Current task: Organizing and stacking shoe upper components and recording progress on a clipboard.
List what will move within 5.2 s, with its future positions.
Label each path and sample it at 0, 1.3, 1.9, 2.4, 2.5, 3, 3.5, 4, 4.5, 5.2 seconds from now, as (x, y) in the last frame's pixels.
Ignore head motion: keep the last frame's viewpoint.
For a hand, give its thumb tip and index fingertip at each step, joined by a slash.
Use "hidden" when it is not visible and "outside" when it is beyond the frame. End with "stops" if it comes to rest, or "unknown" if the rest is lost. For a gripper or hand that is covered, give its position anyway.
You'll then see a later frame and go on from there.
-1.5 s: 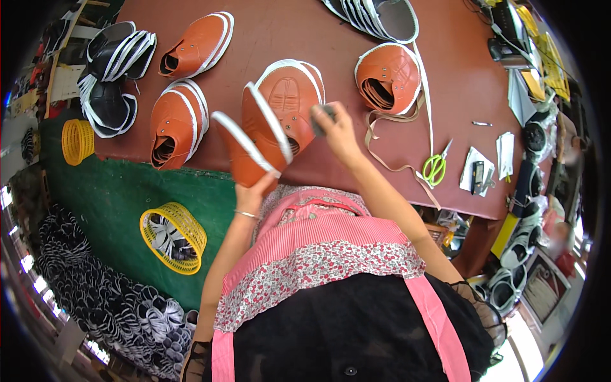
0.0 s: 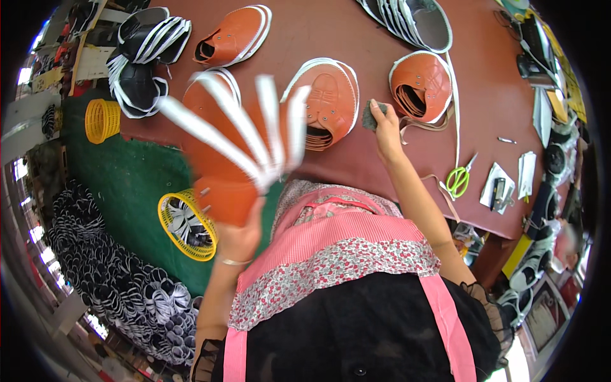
small gray rubbing block: (373, 114) (358, 125) (353, 126) (364, 126) (351, 125) (362, 121) (357, 126) (358, 130) (362, 146) (357, 113)
small stack of orange shoe uppers: (323, 103) (323, 103) (323, 103) (323, 103) (323, 103) (323, 103) (323, 103) (323, 103) (330, 114) (323, 123)
bunch of orange shoe uppers: hidden (266, 129) (236, 114) (211, 102) (288, 117) (268, 127) (284, 101) (236, 26) hidden hidden
left hand: (260, 197)/(248, 185) (275, 157)/(275, 147) (256, 182)/(244, 169) (253, 152)/(241, 157) (299, 169)/(287, 164) (286, 163)/(279, 149) (289, 138)/(283, 122) (236, 62)/(227, 50) (334, 166)/(329, 158) (338, 163)/(336, 155)
right hand: (373, 102)/(371, 106) (358, 113)/(357, 118) (346, 117)/(350, 120) (359, 118)/(363, 120) (343, 117)/(348, 120) (361, 110)/(360, 115) (353, 114)/(351, 118) (359, 117)/(355, 120) (363, 135)/(364, 138) (347, 116)/(355, 112)

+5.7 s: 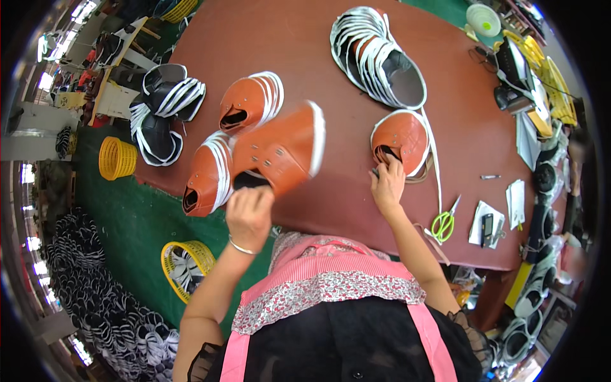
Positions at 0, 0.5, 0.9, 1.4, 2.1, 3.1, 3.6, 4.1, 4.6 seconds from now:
small gray rubbing block: (376, 172) (368, 197) (362, 218) (377, 202) (360, 211) (358, 183) (373, 170) (364, 178) (367, 202)
small stack of orange shoe uppers: (401, 141) (365, 158) (347, 176) (348, 177) (340, 183) (329, 171) stops
left hand: (271, 197)/(270, 192) (261, 128)/(253, 117) (329, 198)/(326, 198) (304, 211)/(301, 202) (321, 226)/(316, 217) (333, 194)/(325, 189) stops
right hand: (372, 174)/(379, 168) (342, 205)/(340, 198) (350, 220)/(354, 220) (371, 194)/(375, 196) (355, 205)/(360, 205) (356, 184)/(364, 181) (366, 171)/(375, 172) (360, 179)/(365, 185) (359, 202)/(364, 207)

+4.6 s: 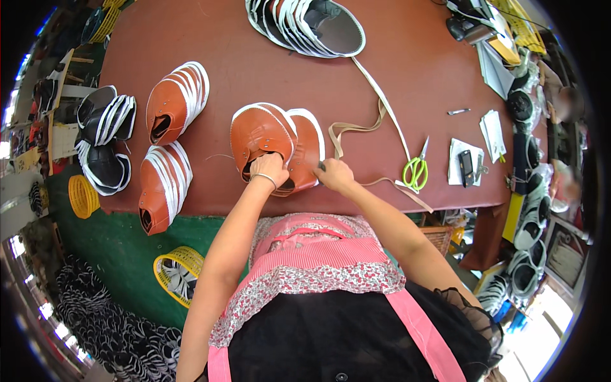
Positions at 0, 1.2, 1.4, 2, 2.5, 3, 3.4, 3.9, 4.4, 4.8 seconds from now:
small gray rubbing block: (322, 167) (366, 136) (366, 136) (366, 136) (366, 136) (369, 126) (252, 150) (280, 137) (356, 134) (357, 134)
small stack of orange shoe uppers: (274, 145) (284, 159) (282, 159) (270, 168) (284, 138) (278, 148) (286, 147) (283, 152) (238, 153) hidden
left hand: (286, 167)/(276, 166) (289, 199)/(281, 188) (277, 201)/(271, 186) (291, 214)/(279, 196) (174, 163)/(169, 163) (279, 191)/(273, 164) (296, 194)/(290, 166) (292, 192)/(288, 166) (239, 183)/(239, 174) (159, 141)/(150, 125)
right hand: (314, 169)/(322, 172) (321, 165)/(316, 165) (316, 159)/(311, 160) (301, 149)/(292, 156) (310, 148)/(303, 152) (361, 132)/(371, 130) (259, 155)/(262, 146) (288, 142)/(291, 140) (356, 141)/(364, 127) (216, 129)/(219, 130)

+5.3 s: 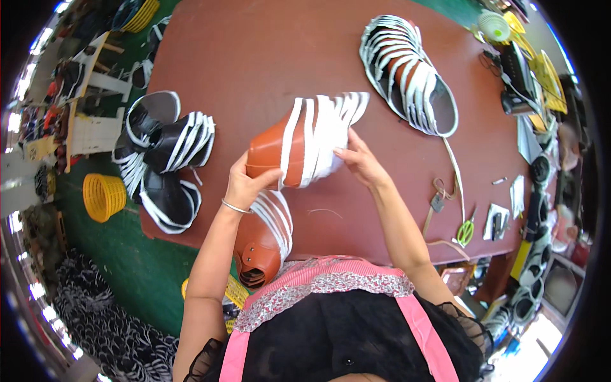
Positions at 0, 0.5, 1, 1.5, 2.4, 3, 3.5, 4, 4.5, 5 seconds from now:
small gray rubbing block: (437, 202) (437, 202) (437, 202) (437, 202) (437, 202) (437, 202) (438, 202) (432, 216) (427, 260) (456, 244)
stack of orange shoe uppers: (264, 237) (264, 237) (266, 232) (306, 256) (389, 230) (382, 234) (417, 248) (413, 244) (424, 232) (427, 245)
stack of orange shoe uppers: (305, 141) (373, 158) stops
white fabric strap: (459, 180) (459, 180) (459, 180) (459, 183) (462, 202) (448, 207) (440, 202) stops
left hand: (280, 170)/(275, 149) (264, 264)/(253, 273) (275, 277)/(264, 262) (322, 277)/(305, 255) (357, 220)/(373, 219) (350, 218)/(372, 222) (404, 263)/(403, 241) (425, 255)/(417, 238) (406, 222)/(418, 225) (413, 229)/(425, 226)
right hand: (335, 148)/(332, 122) (370, 153)/(375, 147) (455, 210)/(457, 208) (453, 244)/(455, 239) (424, 227)/(422, 227) (385, 228)/(387, 221) (432, 205)/(437, 200) (429, 218)/(429, 219) (423, 264)/(427, 260) (452, 245)/(454, 248)

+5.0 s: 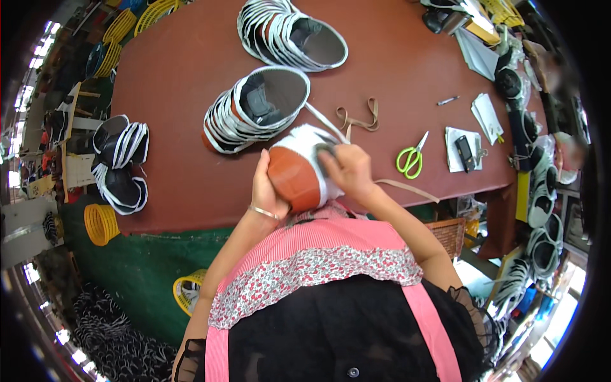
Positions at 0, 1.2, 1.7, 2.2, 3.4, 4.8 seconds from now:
small gray rubbing block: (326, 153) (343, 191) (393, 148) (390, 153) stops
stack of orange shoe uppers: (304, 169) (326, 182) (318, 164) (286, 170) (290, 174) (290, 174)
white fabric strap: (327, 122) (327, 122) (327, 122) (336, 134) (269, 112) (269, 112)
left hand: (262, 150)/(295, 148) (294, 172)/(324, 172) (254, 163)/(276, 157) (239, 169)/(257, 170) (227, 152)/(232, 149) (248, 118)/(252, 111)
right hand: (321, 155)/(335, 162) (339, 195)/(354, 201) (393, 144)/(392, 149) (326, 182)/(327, 168) (232, 118)/(238, 116) (260, 121)/(259, 119)

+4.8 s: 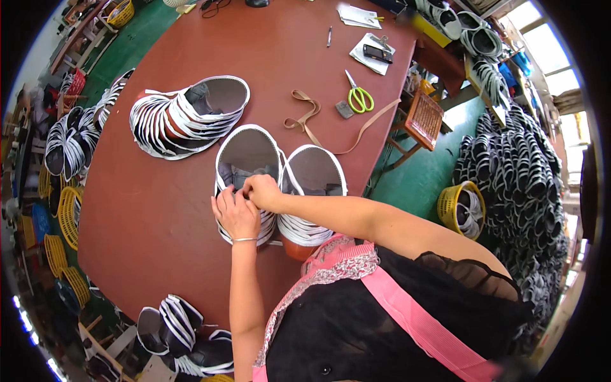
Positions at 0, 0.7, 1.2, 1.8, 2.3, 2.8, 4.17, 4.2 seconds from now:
stack of orange shoe uppers: (311, 199) (311, 199) (311, 199) (311, 199) (311, 199) (311, 199) (335, 187) (338, 185)
stack of orange shoe uppers: (247, 183) (249, 189) (246, 185) (248, 185) (248, 185) (248, 185) (267, 185) (269, 186)
white fabric strap: (291, 177) (293, 159) (274, 158) (289, 169) (303, 180) (294, 194) (321, 205) (325, 206)
left hand: (245, 199)/(241, 191) (267, 205)/(270, 204) (252, 181)/(255, 183) (285, 194)/(287, 176) (277, 180)/(277, 177) (274, 203)/(280, 192) (262, 185)/(267, 196) (266, 182)/(271, 194)
right hand: (251, 192)/(247, 192) (295, 152)/(294, 155) (280, 179)/(279, 174) (283, 194)/(273, 190) (282, 188)/(277, 192) (284, 203)/(278, 199) (338, 183)/(355, 197) (344, 179)/(361, 194)

